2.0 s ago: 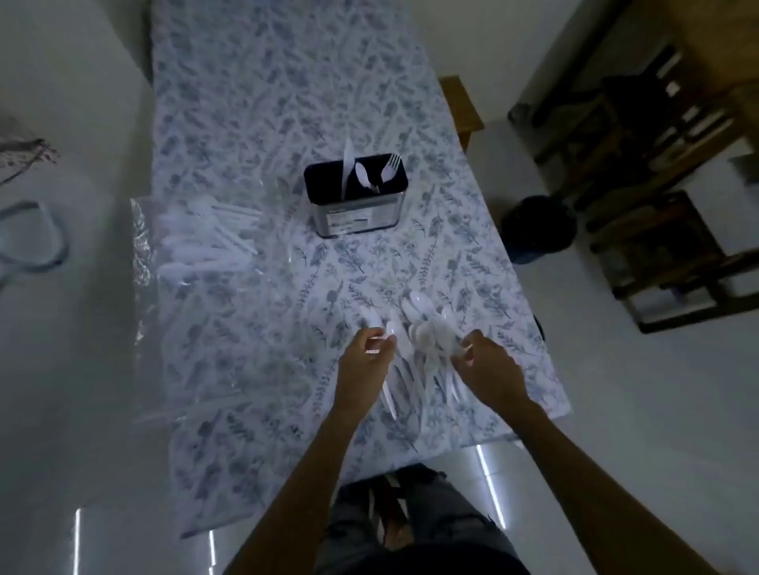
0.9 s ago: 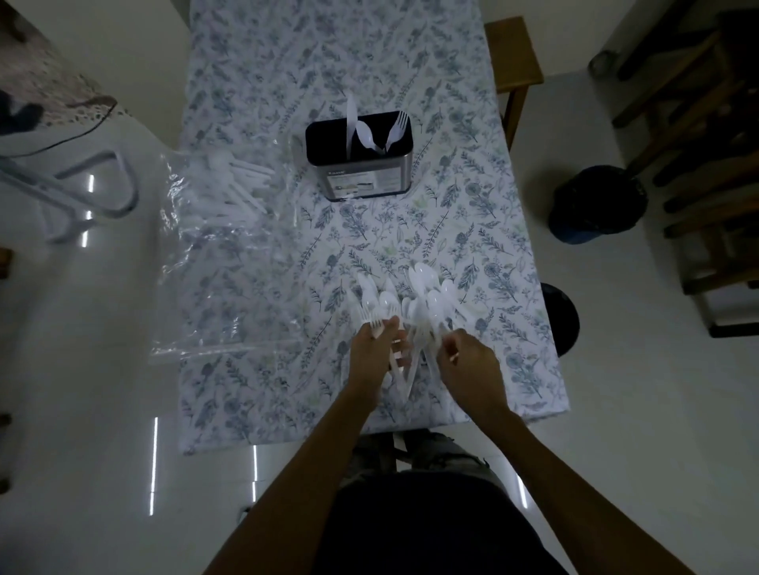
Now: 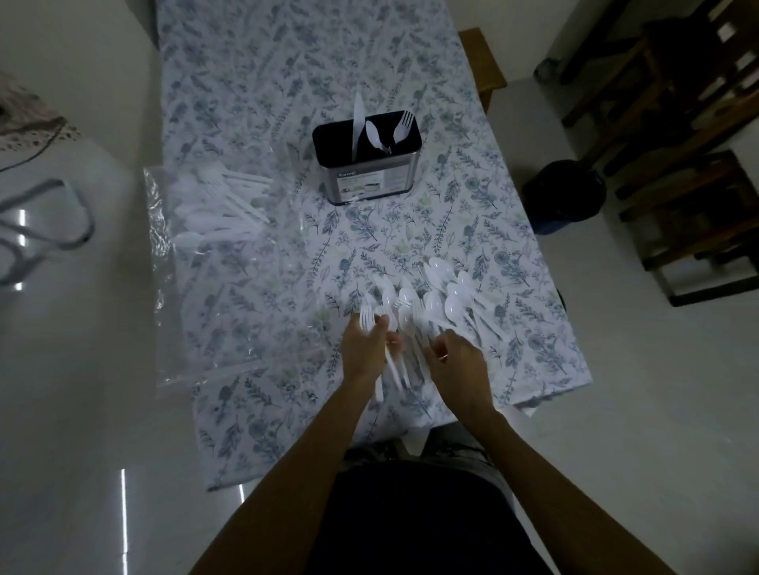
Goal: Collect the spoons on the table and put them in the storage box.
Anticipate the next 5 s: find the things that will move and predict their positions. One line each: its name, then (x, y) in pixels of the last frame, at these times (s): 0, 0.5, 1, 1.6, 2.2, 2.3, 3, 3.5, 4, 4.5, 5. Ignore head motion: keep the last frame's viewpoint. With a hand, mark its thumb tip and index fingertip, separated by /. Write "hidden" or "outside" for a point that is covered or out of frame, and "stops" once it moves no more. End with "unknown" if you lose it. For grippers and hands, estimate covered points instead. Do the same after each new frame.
bunch of white plastic forks: (372, 345) (375, 343) (349, 349) (350, 348) (362, 345) (356, 349) (378, 276) (390, 323) (408, 50) (418, 94) (410, 104)
left hand: (387, 313)/(384, 318) (385, 302)/(386, 311) (350, 311)/(352, 315) (360, 306)/(357, 316) (363, 307)/(366, 313) (364, 304)/(364, 312) (372, 232)/(398, 273) (399, 293)/(402, 319) (407, 64)/(392, 40) (424, 100)/(410, 92) (409, 110)/(399, 92)
right hand: (430, 346)/(436, 356) (417, 350)/(422, 353) (398, 350)/(404, 336) (443, 315)/(450, 308) (414, 335)/(417, 341) (453, 321)/(455, 329) (435, 288)/(437, 284) (390, 320)/(389, 328) (413, 20)/(422, 8) (424, 72)/(431, 66) (414, 75)/(422, 72)

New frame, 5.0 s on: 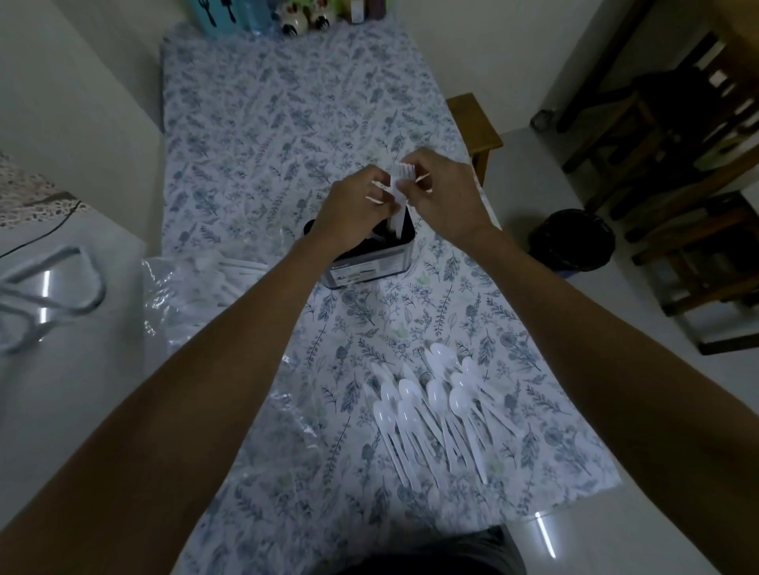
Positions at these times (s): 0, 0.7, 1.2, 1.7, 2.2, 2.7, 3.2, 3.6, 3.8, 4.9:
bunch of white plastic forks: (400, 202) (395, 218) stops
bunch of white plastic spoons: (435, 407) (435, 407) (435, 407) (435, 407) (447, 385) (426, 427) (421, 432) (413, 452) (422, 435) (380, 463)
left hand: (398, 210)/(387, 192) (404, 328)/(394, 314) (449, 403)/(444, 398) (438, 386)/(444, 386) (451, 369)/(448, 371) (414, 374)/(417, 375) (412, 394)/(422, 389) (413, 404)/(417, 413) (429, 404)/(440, 401) (366, 423)/(383, 433)
right hand: (400, 181)/(409, 176) (479, 363)/(487, 363) (491, 400)/(500, 404) (483, 382)/(493, 380) (510, 410)/(505, 419) (497, 392)/(502, 382) (460, 409)/(470, 414) (465, 427)/(476, 423) (433, 446)/(437, 441) (412, 443)/(426, 436)

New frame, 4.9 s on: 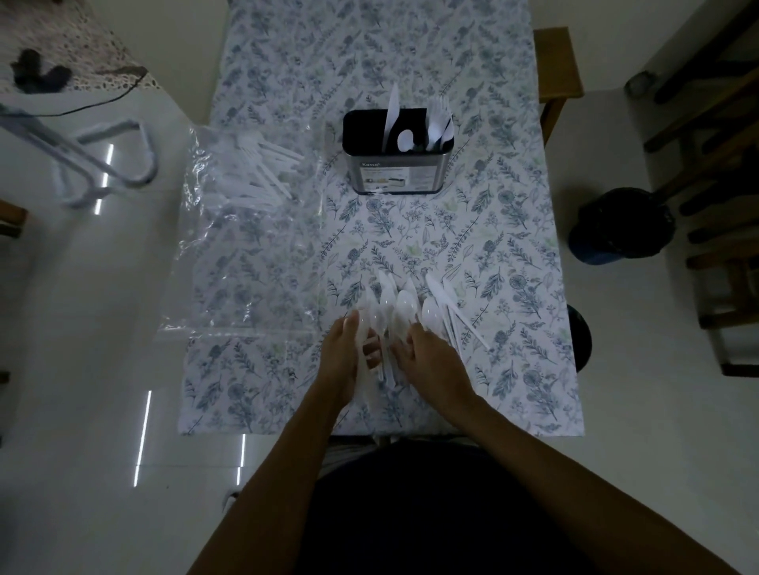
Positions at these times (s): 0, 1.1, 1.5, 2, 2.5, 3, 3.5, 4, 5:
bunch of white plastic spoons: (364, 357) (378, 349) (380, 355) (359, 353) (378, 346) (364, 355) (351, 359) (358, 353) (378, 309)
left hand: (359, 311)/(373, 326) (375, 312)/(381, 311) (389, 308)/(388, 317) (358, 308)/(365, 322) (382, 299)/(391, 313) (365, 311)/(368, 319) (352, 323)/(350, 324) (361, 310)/(361, 318) (386, 276)/(384, 282)
right hand: (397, 341)/(411, 340) (439, 348)/(446, 349) (425, 343)/(430, 346) (438, 332)/(446, 328) (382, 343)/(388, 342) (426, 331)/(427, 323) (391, 326)/(400, 332) (362, 348)/(365, 338) (375, 335)/(390, 316)

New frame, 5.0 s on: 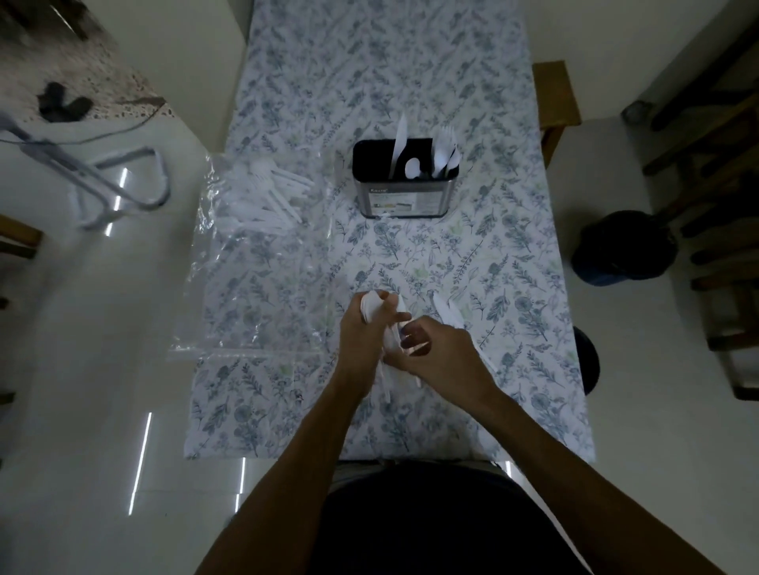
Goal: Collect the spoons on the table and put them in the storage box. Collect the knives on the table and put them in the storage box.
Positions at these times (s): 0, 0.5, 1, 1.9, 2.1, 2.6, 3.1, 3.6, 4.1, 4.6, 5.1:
bunch of white plastic spoons: (387, 331) (419, 182) (431, 63) (420, 103) (418, 105) (412, 113) (420, 121) (418, 155) stops
left hand: (395, 299)/(392, 304) (451, 151)/(446, 151) (464, 19)/(460, 26) (442, 78)/(439, 80) (441, 67)/(431, 92) (440, 85)/(427, 92) (441, 96)/(417, 114) (445, 112)/(416, 83) (446, 125)/(413, 89) (416, 195)/(390, 176) (448, 334)/(443, 336)
right hand: (384, 356)/(399, 338) (404, 209)/(410, 202) (417, 84)/(426, 86) (408, 118)/(424, 117) (406, 119)/(423, 111) (408, 127)/(433, 110) (404, 140)/(442, 121) (433, 115)/(442, 93) (432, 125)/(422, 124) (461, 197)/(462, 186) (479, 352)/(485, 353)

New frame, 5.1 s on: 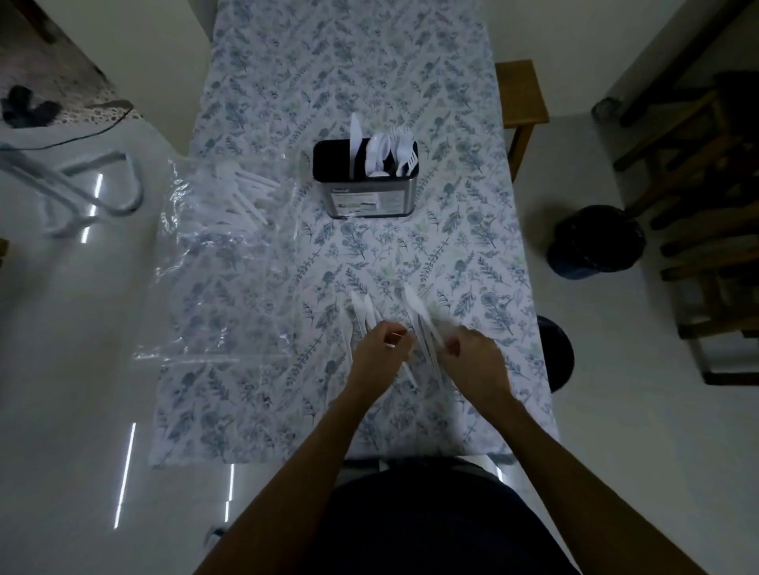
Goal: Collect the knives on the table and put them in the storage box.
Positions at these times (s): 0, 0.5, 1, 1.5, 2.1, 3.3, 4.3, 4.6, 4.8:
bunch of white plastic knives: (397, 327) (398, 331) (390, 344) (361, 347) (339, 357) (316, 366) (320, 348) (320, 317) (345, 301)
left hand: (412, 332)/(408, 334) (383, 348)/(389, 345) (404, 332)/(410, 341) (367, 324)/(372, 333) (354, 330)/(358, 341) (318, 349)/(325, 356) (308, 313)/(331, 324) (304, 279)/(314, 289) (348, 258)/(354, 282)
right hand: (444, 348)/(450, 350) (440, 359)/(444, 357) (409, 368)/(414, 369) (396, 364)/(400, 358) (407, 350)/(413, 348) (362, 348)/(372, 341) (336, 359)/(342, 361) (404, 285)/(390, 296) (397, 275)/(365, 295)

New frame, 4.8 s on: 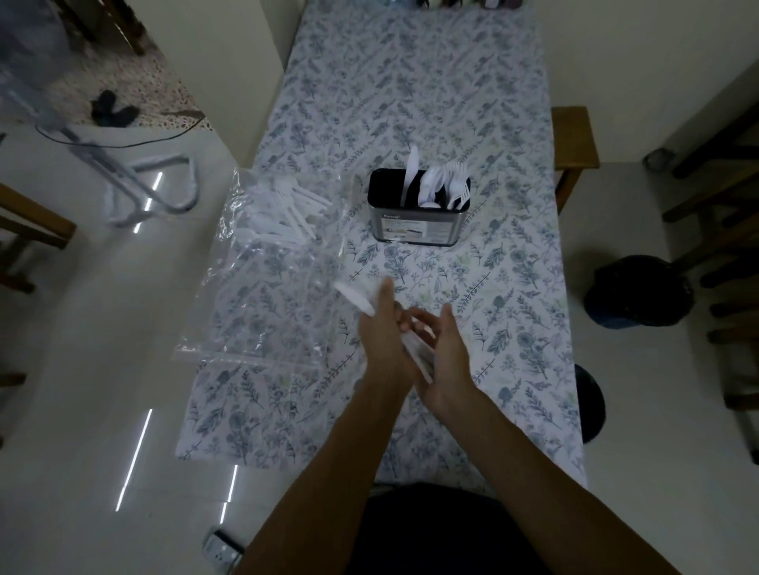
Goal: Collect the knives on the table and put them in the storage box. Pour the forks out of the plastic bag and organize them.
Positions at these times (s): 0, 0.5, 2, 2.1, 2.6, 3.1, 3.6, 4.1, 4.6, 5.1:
bunch of white plastic knives: (387, 324) (429, 316) (406, 137) (405, 145) (405, 166) (407, 170) stops
clear plastic bag of white cutlery: (272, 251) (272, 251) (272, 251) (272, 251) (272, 251) (272, 251) (272, 251) (299, 291) (389, 373) (395, 370)
left hand: (395, 283)/(398, 307) (440, 322)/(445, 333) (399, 159)/(389, 157) (398, 165)/(387, 162) (405, 186)/(393, 168) (354, 199)/(324, 165) (240, 297)/(222, 267) (292, 385)/(291, 346) (469, 459)/(463, 406) (344, 395)/(323, 375)
right hand: (440, 305)/(407, 320) (410, 308)/(427, 317) (398, 116)/(419, 120) (397, 126)/(416, 132) (382, 143)/(411, 144) (342, 144)/(366, 109) (268, 299)/(280, 273) (357, 339)/(366, 324) (442, 360)/(447, 334) (439, 373)/(440, 347)

